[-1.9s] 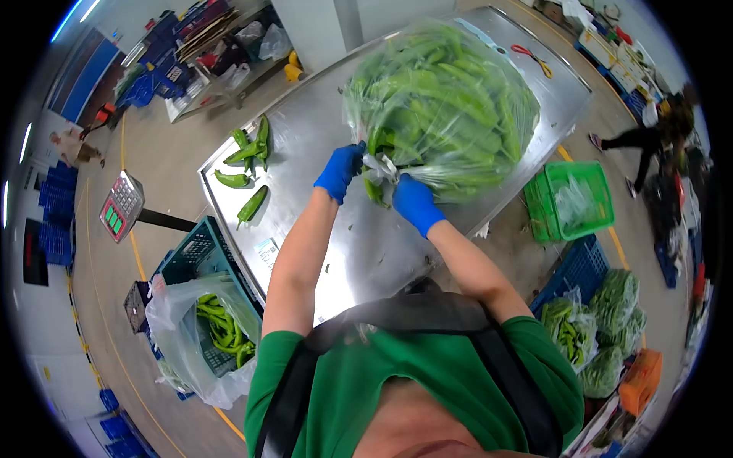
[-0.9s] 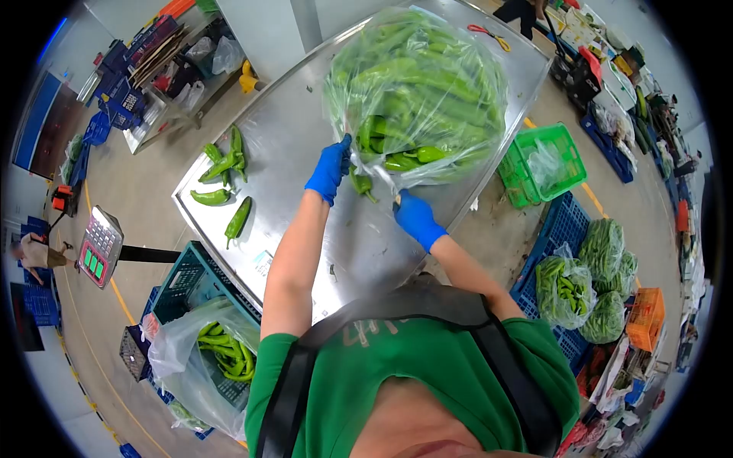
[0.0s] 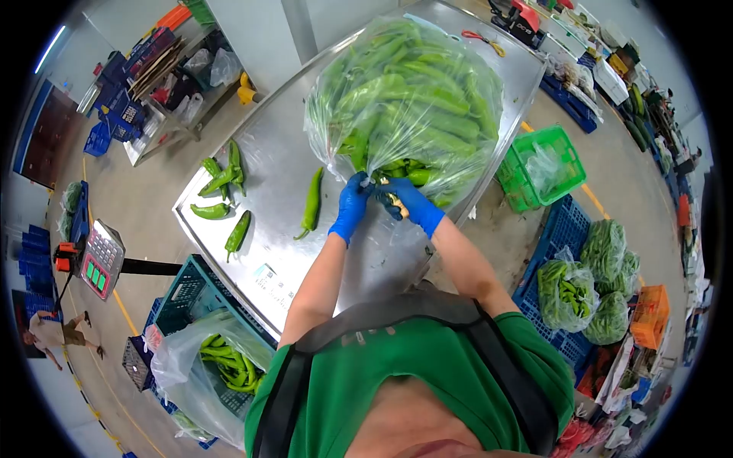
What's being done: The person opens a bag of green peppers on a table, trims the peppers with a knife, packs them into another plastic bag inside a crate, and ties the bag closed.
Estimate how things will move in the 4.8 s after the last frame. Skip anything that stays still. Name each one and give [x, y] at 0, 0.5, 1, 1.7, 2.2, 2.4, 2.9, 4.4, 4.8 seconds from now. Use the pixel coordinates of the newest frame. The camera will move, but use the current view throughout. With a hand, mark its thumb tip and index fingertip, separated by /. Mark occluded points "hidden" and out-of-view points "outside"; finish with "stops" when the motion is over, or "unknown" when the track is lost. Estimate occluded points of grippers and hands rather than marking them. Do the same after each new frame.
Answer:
large clear bag of green peppers: [405, 109] [408, 110] [410, 114] [424, 115] [420, 111] [412, 110] [401, 126] [393, 124] [393, 124]
curved knife with wooden handle: [393, 199] [379, 257] [422, 36] [396, 238] [341, 267] stops
left hand: [374, 189]/[365, 177] [350, 174]/[343, 175] [402, 95]/[405, 95] [376, 79]/[388, 80] [374, 76]/[377, 61] [299, 43]/[304, 35] [244, 90]/[257, 92] [338, 232]/[334, 233] [341, 237]/[334, 230]
right hand: [387, 189]/[384, 197] [388, 268]/[387, 262] [432, 48]/[436, 41] [404, 251]/[401, 240] [444, 138]/[445, 96] [489, 138]/[485, 130] [531, 130]/[524, 114] [417, 155]/[378, 122] [376, 159]/[369, 132]

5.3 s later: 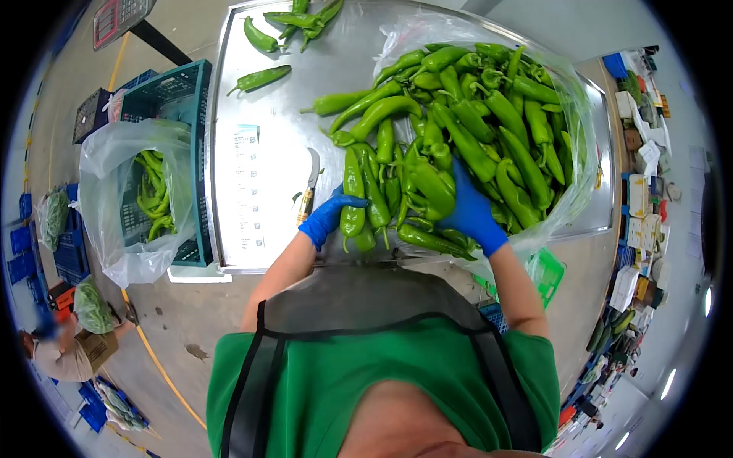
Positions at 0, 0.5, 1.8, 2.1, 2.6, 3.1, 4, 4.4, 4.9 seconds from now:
translucent plastic packing bag: [140, 200] [140, 200] [145, 198] [154, 196] [155, 190] [130, 181] [143, 187] [139, 188] [143, 183]
bunch of green peppers: [428, 183] [362, 155] [124, 188] hidden hidden hidden hidden hidden hidden
pair of green peppers: hidden hidden [169, 141] [227, 116] [241, 99] [111, 156] hidden hidden hidden
bunch of green peppers: hidden hidden hidden hidden hidden hidden [179, 163] [137, 198] hidden
left hand: [363, 201]/[366, 180] [359, 168]/[366, 160] [135, 236]/[145, 231] [185, 248]/[185, 232] [136, 111]/[144, 108] [72, 121]/[83, 105] [174, 250]/[163, 227] [168, 263]/[175, 249] [328, 192]/[323, 156]
right hand: [438, 214]/[457, 154] [367, 169]/[384, 107] [129, 174]/[130, 169] [221, 123]/[233, 81] [244, 122]/[254, 82] [122, 164]/[129, 150] [181, 171]/[177, 142] [171, 197]/[157, 182] [438, 246]/[463, 198]

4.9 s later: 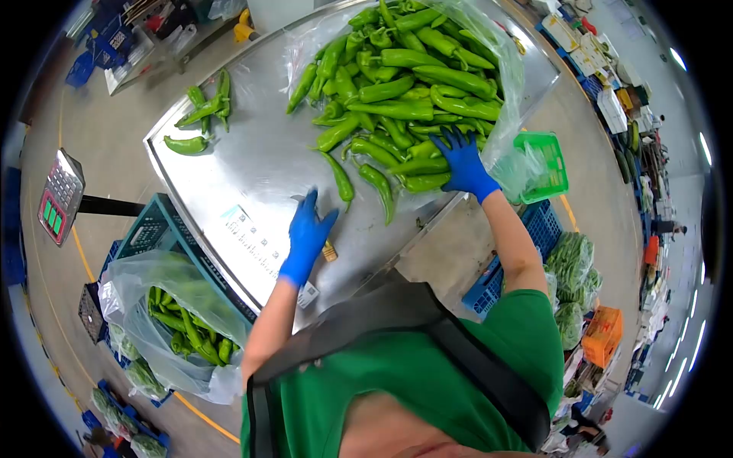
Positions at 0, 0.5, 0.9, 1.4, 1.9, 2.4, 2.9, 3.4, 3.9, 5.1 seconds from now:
translucent plastic packing bag: [178, 321] [178, 321] [178, 321] [178, 321] [187, 332] stops
bunch of green peppers: hidden [404, 169] [390, 156] [391, 136] [189, 355] [188, 350] hidden hidden hidden hidden
bunch of green peppers: hidden hidden hidden hidden hidden hidden [364, 118] [376, 104] [342, 72] [200, 339]
left hand: [332, 212]/[307, 189] [383, 210]/[379, 196] [357, 171]/[373, 165] [333, 208]/[332, 196] [254, 392]/[237, 385] [235, 395]/[222, 393] [338, 166]/[321, 131] [336, 179]/[308, 161] [334, 65]/[333, 54] [187, 350]/[184, 344]
right hand: [445, 188]/[433, 137] [421, 183]/[416, 136] [408, 175]/[409, 127] [429, 118]/[385, 107] [176, 331]/[183, 330] [348, 159]/[347, 142] [395, 127]/[389, 75] [400, 126]/[391, 79] [353, 79]/[348, 80] [179, 320]/[182, 326]

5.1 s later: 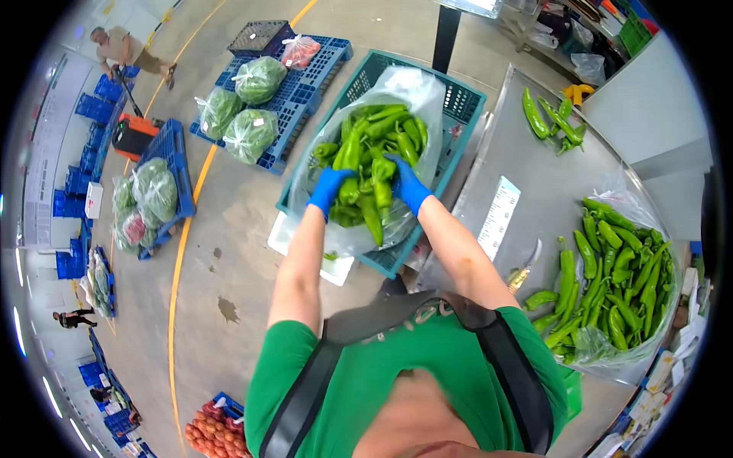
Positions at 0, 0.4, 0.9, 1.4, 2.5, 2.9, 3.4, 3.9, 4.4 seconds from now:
translucent plastic packing bag: [366, 160] [364, 167] [362, 144] [396, 163] [366, 170] stops
bunch of green peppers: hidden hidden hidden hidden [552, 273] [575, 276] [580, 266] [602, 263] [538, 205]
left hand: [352, 166]/[351, 159] [352, 240]/[343, 212] [314, 243]/[326, 227] [424, 249]/[427, 233] [562, 284]/[560, 269] [568, 282]/[563, 271] [572, 268]/[575, 270] [586, 285]/[590, 274] [515, 281]/[513, 199]
right hand: [390, 151]/[378, 154] [404, 115]/[405, 102] [408, 77]/[408, 74] [590, 308]/[597, 310] [612, 260]/[635, 258] [586, 286]/[610, 262] [582, 280]/[605, 246] [599, 291]/[620, 270] [528, 269]/[571, 208]

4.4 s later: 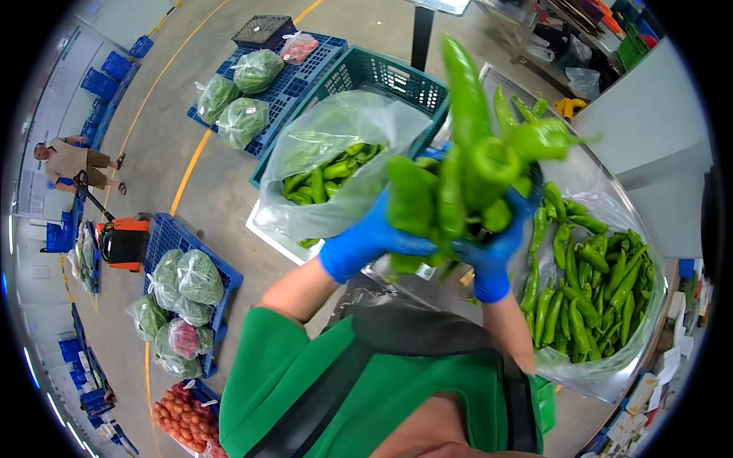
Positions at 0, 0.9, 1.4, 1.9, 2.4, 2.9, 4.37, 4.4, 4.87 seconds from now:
translucent plastic packing bag: [332, 166] [332, 166] [325, 138] [318, 141] [311, 123] [314, 118] [333, 132] [334, 132] [339, 130]
bunch of green peppers: [464, 177] [330, 140] [326, 133] hidden hidden hidden hidden hidden hidden
pale green pepper: hidden hidden hidden hidden hidden hidden [356, 137] [355, 132] [269, 210]
left hand: [428, 245]/[437, 171] [314, 147]/[322, 133] [264, 198]/[268, 157] [265, 188]/[261, 186] [200, 160]/[207, 154] [223, 149]/[253, 142] [239, 180]/[255, 171] [238, 187]/[250, 178] [261, 216]/[269, 197]
right hand: [447, 237]/[500, 182] [336, 144]/[347, 127] [382, 86]/[397, 64] [378, 89]/[387, 68] [394, 14]/[400, 29] [340, 88]/[336, 85] [365, 135]/[367, 128] [363, 134]/[367, 125] [291, 224]/[292, 216]

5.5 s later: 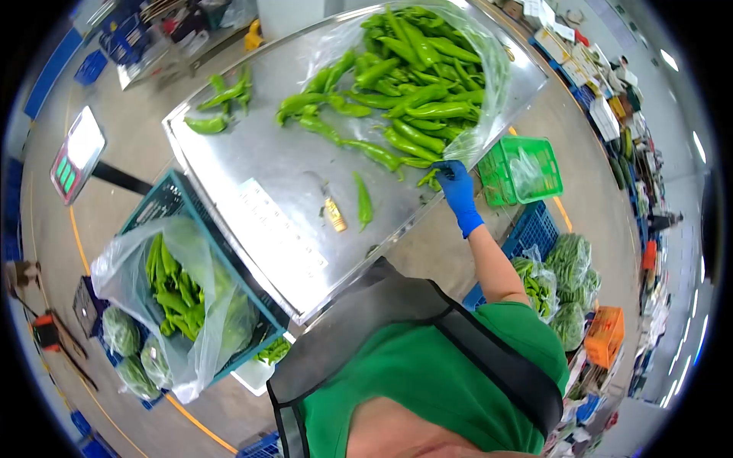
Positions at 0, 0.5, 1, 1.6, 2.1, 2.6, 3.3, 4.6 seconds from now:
bunch of green peppers: hidden hidden [370, 148] [334, 104] [317, 127] [307, 162] [187, 307] hidden
left hand: [278, 358]/[285, 358] [378, 195]/[355, 169] [386, 143]/[340, 137] [342, 133]/[332, 107] [333, 126]/[317, 117] [292, 184]/[300, 171] [184, 334]/[189, 326] [430, 139]/[432, 113]
right hand: [423, 173]/[421, 165] [432, 147]/[436, 107] [428, 116]/[422, 80] [424, 146]/[409, 110] [400, 105]/[394, 88] [328, 156]/[322, 135] [176, 271]/[179, 264] [452, 178]/[464, 161]

